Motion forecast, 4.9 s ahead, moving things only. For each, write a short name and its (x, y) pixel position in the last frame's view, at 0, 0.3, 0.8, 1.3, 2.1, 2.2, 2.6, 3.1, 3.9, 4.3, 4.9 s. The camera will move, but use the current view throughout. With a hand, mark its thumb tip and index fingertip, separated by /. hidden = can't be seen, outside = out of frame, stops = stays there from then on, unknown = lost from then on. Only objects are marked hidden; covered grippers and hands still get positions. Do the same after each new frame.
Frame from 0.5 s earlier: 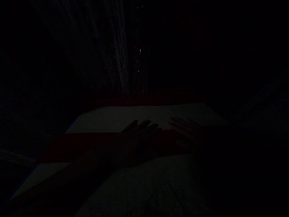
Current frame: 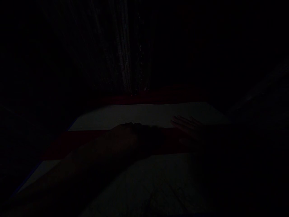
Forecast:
right hand: (178, 139)/(171, 123) (178, 139)/(171, 123) (178, 138)/(170, 123) (177, 131)/(169, 125) (161, 129)/(164, 129) (161, 129)/(164, 130) (163, 126)/(166, 129) (165, 137)/(157, 133) (167, 144)/(157, 128) unknown

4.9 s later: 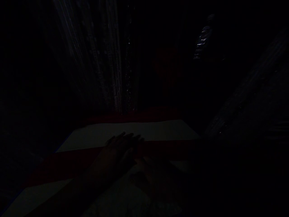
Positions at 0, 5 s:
left hand: (132, 152)/(137, 141) (147, 162)/(148, 143)

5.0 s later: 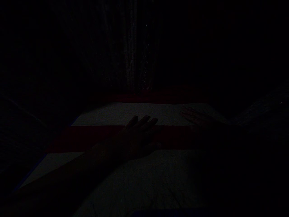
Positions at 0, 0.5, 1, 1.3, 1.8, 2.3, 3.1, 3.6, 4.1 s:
left hand: (163, 147)/(164, 127) (140, 128)/(146, 120) (157, 144)/(158, 123) (158, 145)/(158, 123) (160, 146)/(157, 123) (161, 148)/(155, 122) stops

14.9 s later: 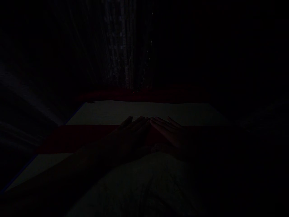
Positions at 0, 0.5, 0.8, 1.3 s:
right hand: (152, 144)/(149, 123) (155, 136)/(152, 119) (155, 140)/(153, 122) (155, 140)/(152, 121)

